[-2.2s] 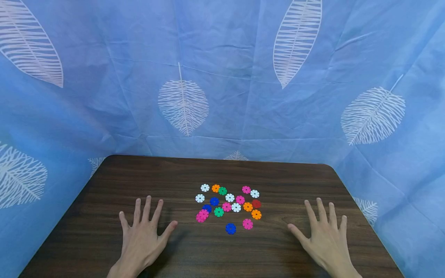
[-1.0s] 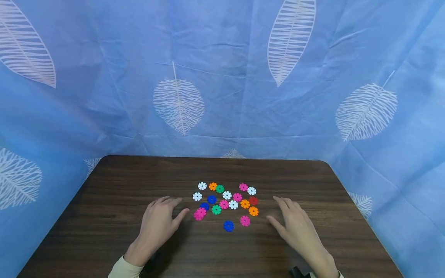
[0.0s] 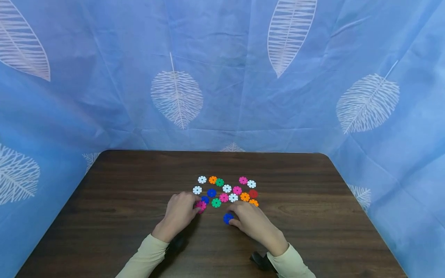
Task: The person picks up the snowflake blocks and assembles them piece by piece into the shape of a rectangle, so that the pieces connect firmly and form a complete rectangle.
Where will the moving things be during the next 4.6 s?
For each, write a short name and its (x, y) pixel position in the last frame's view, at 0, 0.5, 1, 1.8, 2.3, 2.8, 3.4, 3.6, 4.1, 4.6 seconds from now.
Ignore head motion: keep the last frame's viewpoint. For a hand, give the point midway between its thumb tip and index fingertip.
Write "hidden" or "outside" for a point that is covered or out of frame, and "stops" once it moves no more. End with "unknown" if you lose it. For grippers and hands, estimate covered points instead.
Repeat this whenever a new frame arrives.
pink snowflake block: (202, 205) (202, 205) (202, 205) (203, 202) (205, 200) (209, 197) (213, 198) (214, 200) stops
blue snowflake block: (228, 219) (228, 219) (229, 218) (231, 222) (231, 206) (226, 196) (225, 197) (224, 198) stops
left hand: (209, 206) (210, 206) (210, 208) (213, 204) (214, 199) (217, 195) (221, 195) (222, 196) (222, 197) (223, 200)
right hand: (235, 218) (232, 220) (232, 220) (235, 225) (236, 207) (234, 196) (231, 197) (231, 197) (231, 201) (230, 203)

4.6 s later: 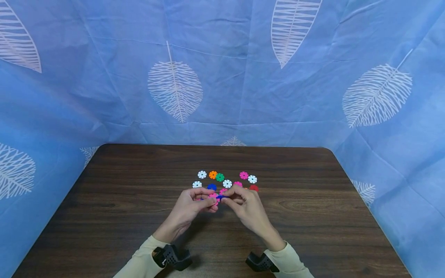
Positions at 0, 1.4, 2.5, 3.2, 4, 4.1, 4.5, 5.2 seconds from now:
pink snowflake block: (215, 199) (213, 196) (213, 196) (213, 197) (206, 192) stops
blue snowflake block: (222, 197) (221, 195) (221, 196) (221, 195) (215, 190) stops
right hand: (230, 200) (232, 195) (233, 196) (233, 196) (249, 202) (250, 203) (250, 208) (250, 210)

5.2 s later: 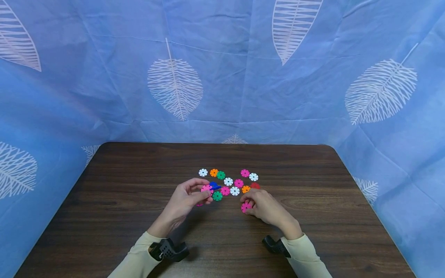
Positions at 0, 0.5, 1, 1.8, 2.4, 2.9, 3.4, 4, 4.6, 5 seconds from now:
pink snowflake block: (207, 191) (207, 191) (207, 192) (206, 195) stops
blue snowflake block: (216, 188) (216, 189) (216, 189) (216, 192) stops
pink snowflake block: (246, 207) (244, 203) (243, 195) (233, 195) (232, 194) (231, 196) (230, 197) (230, 197) (229, 196) (227, 194)
left hand: (218, 188) (219, 188) (220, 188) (223, 193) (226, 195) (228, 197) (228, 198) (230, 198) (229, 197) (227, 195)
right hand: (251, 208) (250, 201) (250, 194) (241, 193) (241, 192) (239, 193) (238, 194) (237, 194) (237, 192) (242, 191)

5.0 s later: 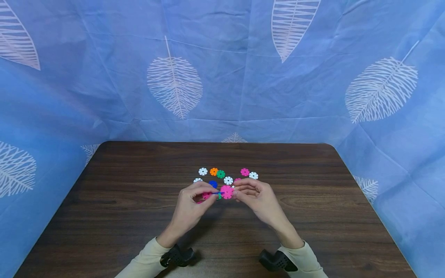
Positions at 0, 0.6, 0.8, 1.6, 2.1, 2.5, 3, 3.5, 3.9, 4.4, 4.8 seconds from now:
right hand: (241, 189) (257, 185) (259, 188) (260, 195) (261, 197) (262, 197) (261, 199) (261, 199) (261, 199) (257, 193) (255, 191)

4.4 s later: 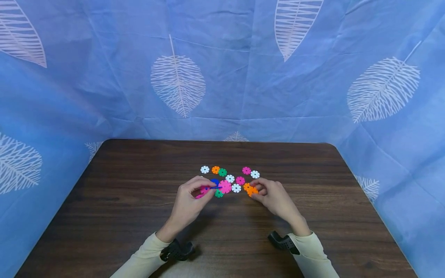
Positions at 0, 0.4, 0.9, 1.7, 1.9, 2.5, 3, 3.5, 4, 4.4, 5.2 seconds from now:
orange snowflake block: (252, 192) (250, 189) (247, 187) (242, 188) (241, 189) (239, 190) stops
right hand: (259, 192) (257, 189) (254, 186) (250, 187) (249, 188) (246, 190) (245, 191) (244, 191) (244, 192) (246, 192) (249, 191)

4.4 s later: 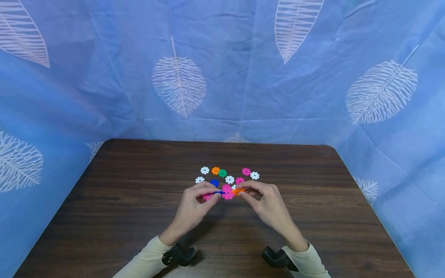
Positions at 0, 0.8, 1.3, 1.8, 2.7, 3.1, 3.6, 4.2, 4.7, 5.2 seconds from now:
blue snowflake block: (219, 192) (218, 191) (218, 191) (216, 189) (216, 191) (216, 190) (215, 190) (214, 188) (216, 195) (209, 203)
pink snowflake block: (228, 193) (227, 192) (228, 193) (225, 190) (226, 192) (225, 191) (224, 190) (224, 189) (225, 194) (217, 198)
orange snowflake block: (238, 192) (237, 191) (238, 191) (236, 189) (236, 190) (235, 189) (235, 189) (234, 188) (235, 192) (227, 196)
red snowflake block: hidden hidden (257, 185) (255, 185) (260, 196) (261, 200) (258, 189) (246, 195) (242, 199) (235, 202)
right hand: (246, 192) (249, 191) (267, 183) (261, 192) (264, 198) (265, 200) (263, 190) (251, 192) (246, 195) (240, 196)

